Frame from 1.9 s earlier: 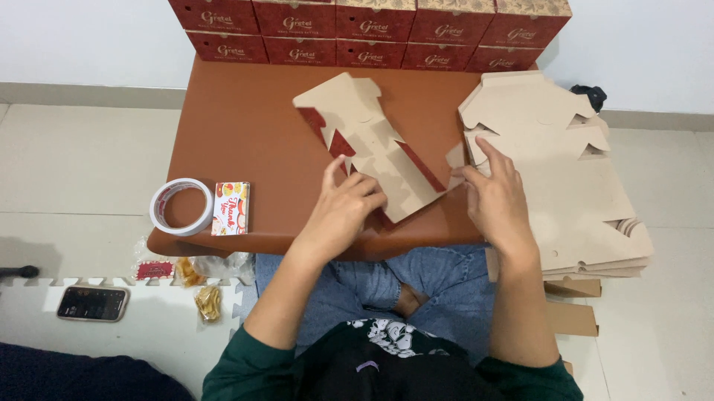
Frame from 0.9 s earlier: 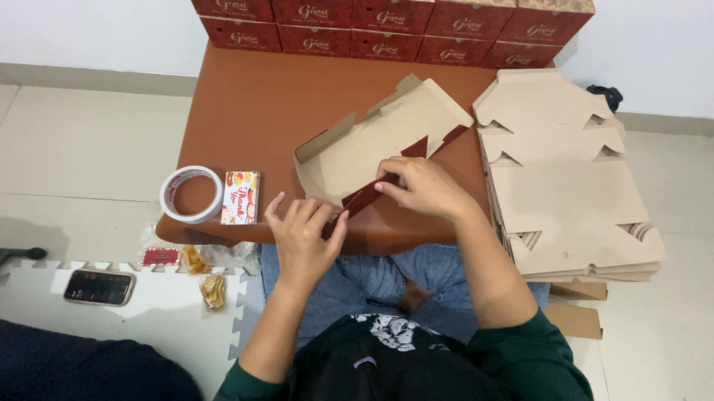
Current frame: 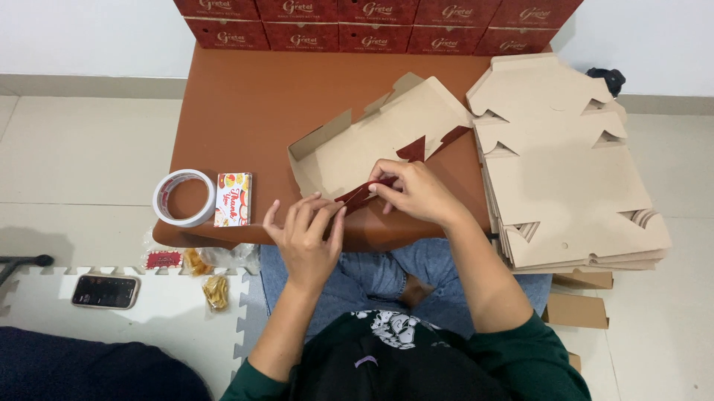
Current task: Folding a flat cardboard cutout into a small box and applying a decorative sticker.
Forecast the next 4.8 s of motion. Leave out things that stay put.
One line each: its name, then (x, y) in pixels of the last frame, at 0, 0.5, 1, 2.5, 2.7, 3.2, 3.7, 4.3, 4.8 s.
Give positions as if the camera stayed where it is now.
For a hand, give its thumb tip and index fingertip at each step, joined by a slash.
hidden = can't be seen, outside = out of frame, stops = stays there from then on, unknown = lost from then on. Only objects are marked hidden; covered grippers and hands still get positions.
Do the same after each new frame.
red and kraft cardboard box: (376, 148) (377, 143) (376, 142) (370, 143) (369, 140) (362, 152) (368, 148) (361, 141) (366, 144)
left hand: (341, 205)/(341, 208) (352, 200)/(354, 188) (353, 194)/(348, 200) (356, 196)/(350, 203) (360, 197)/(354, 203) (338, 206)/(358, 181) (318, 174)/(351, 155) (297, 146)/(304, 142) (327, 160)/(328, 155)
right hand: (378, 190)/(374, 190) (414, 158)/(404, 138) (428, 164)/(425, 158) (392, 182)/(385, 187) (385, 182)/(378, 184) (394, 187)/(384, 172) (401, 193)/(390, 178) (371, 202)/(358, 197) (373, 199)/(360, 194)

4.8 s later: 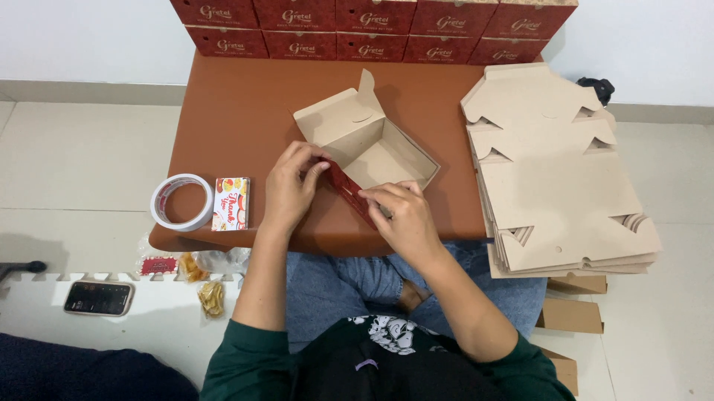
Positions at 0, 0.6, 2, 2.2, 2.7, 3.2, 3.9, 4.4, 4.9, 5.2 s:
red and kraft cardboard box: (366, 150) (376, 148) (390, 159) stops
Thank You sticker: (231, 204) (231, 204) (231, 204) (232, 206) (225, 207) (320, 206) (398, 168) (386, 181) (389, 175) (389, 175)
left hand: (328, 165)/(330, 160) (348, 179)/(356, 176) (214, 244)/(209, 231) (219, 243)/(213, 229) (209, 238)/(198, 221) (294, 198)/(287, 173) (371, 170)/(376, 152) (365, 168)/(369, 169) (376, 170)/(376, 161) (323, 88)/(317, 97)
right hand: (374, 202)/(361, 198) (358, 203)/(351, 199) (260, 243)/(250, 227) (245, 236)/(236, 217) (243, 217)/(236, 216) (357, 211)/(337, 209) (422, 169)/(416, 157) (400, 163)/(393, 166) (400, 151)/(401, 149) (445, 82)/(438, 100)

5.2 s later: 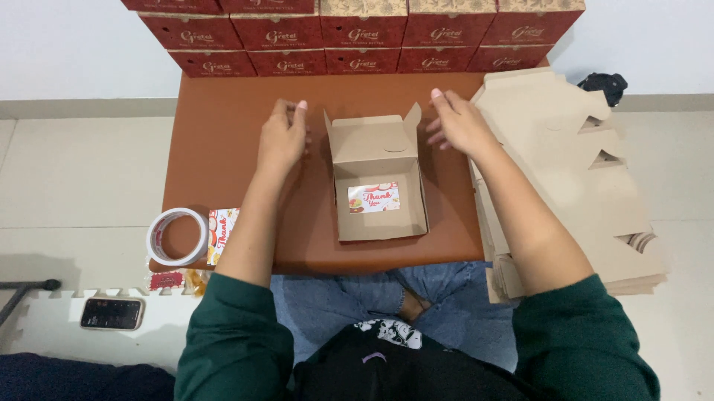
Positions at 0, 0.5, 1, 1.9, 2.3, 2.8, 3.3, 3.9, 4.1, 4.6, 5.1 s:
red and kraft cardboard box: (377, 178) (380, 174) (384, 189) (382, 199) (381, 196) (379, 193) (377, 192) (383, 168) (385, 103) outside outside
left hand: (302, 105)/(299, 112) (330, 103)/(324, 114) (349, 186)/(328, 143) (352, 239)/(350, 220) (348, 235)/(344, 222) (345, 230)/(343, 225) (339, 231)/(338, 232) (342, 212)/(337, 196) (340, 145)/(332, 126) (334, 7)/outside outside
right hand: (438, 90)/(432, 107) (419, 97)/(417, 103) (422, 185)/(441, 125) (435, 225)/(429, 208) (424, 228)/(420, 215) (425, 225)/(417, 223) (421, 230)/(416, 231) (431, 210)/(422, 208) (436, 143)/(430, 139) (423, 4)/outside outside

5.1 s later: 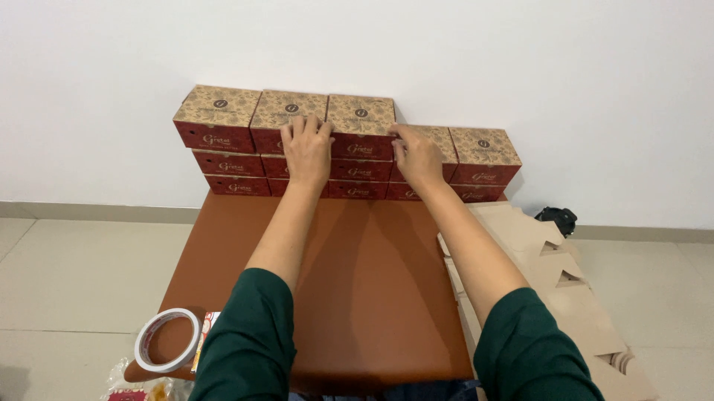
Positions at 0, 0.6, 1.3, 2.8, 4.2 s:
red and kraft cardboard box: (361, 125) (369, 138) stops
left hand: (330, 140)/(328, 129) (359, 223)/(352, 217) (392, 346)/(388, 313) outside/(594, 384) (562, 400)/(574, 395)
right hand: (397, 143)/(391, 132) (395, 251)/(395, 219) (411, 354)/(418, 318) outside outside

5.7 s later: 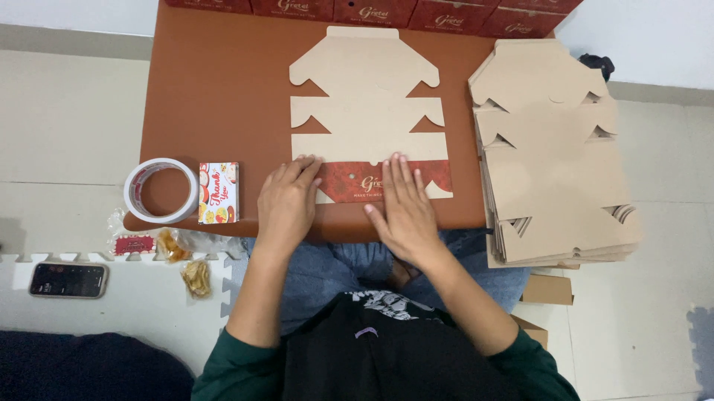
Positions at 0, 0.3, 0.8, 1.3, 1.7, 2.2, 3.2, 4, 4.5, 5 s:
flat cardboard box cutout: (366, 120) (374, 116) (369, 116) (378, 148) (385, 149) (381, 136) (381, 136) (380, 137) (390, 119) (390, 122)
left hand: (318, 181)/(321, 162) (317, 172)/(310, 143) (341, 191)/(324, 157) (311, 231)/(329, 194) (309, 186)/(314, 181) (315, 154)/(301, 121) (304, 162)/(292, 125) (351, 165)/(340, 98) (354, 107)/(355, 96) (337, 183)/(342, 180)
right hand: (369, 208)/(385, 164) (307, 215)/(317, 163) (389, 202)/(402, 158) (437, 225)/(416, 196) (463, 203)/(453, 192) (434, 161)/(460, 122) (313, 166)/(306, 130) (410, 163)/(424, 123) (436, 125)/(446, 108) (428, 196)/(420, 195)

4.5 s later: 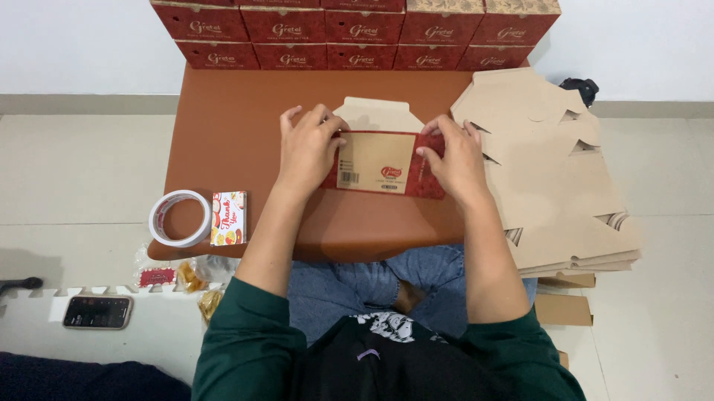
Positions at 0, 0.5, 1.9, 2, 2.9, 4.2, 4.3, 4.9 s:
flat cardboard box cutout: (376, 150) (375, 153) (356, 186) (358, 185) (366, 181) (370, 148) (367, 146) (360, 142)
left hand: (343, 143)/(343, 133) (331, 210)/(336, 207) (349, 215)/(322, 173) (348, 216)/(328, 169) (355, 218)/(333, 200) (352, 223)/(341, 186) (350, 220)/(344, 188) (345, 201)/(341, 186)
right hand: (419, 153)/(426, 137) (416, 217)/(409, 216) (389, 164)/(381, 160) (388, 178)/(377, 175) (308, 160)/(317, 124) (403, 100)/(406, 85) (396, 95)/(399, 79) (411, 175)/(407, 163)

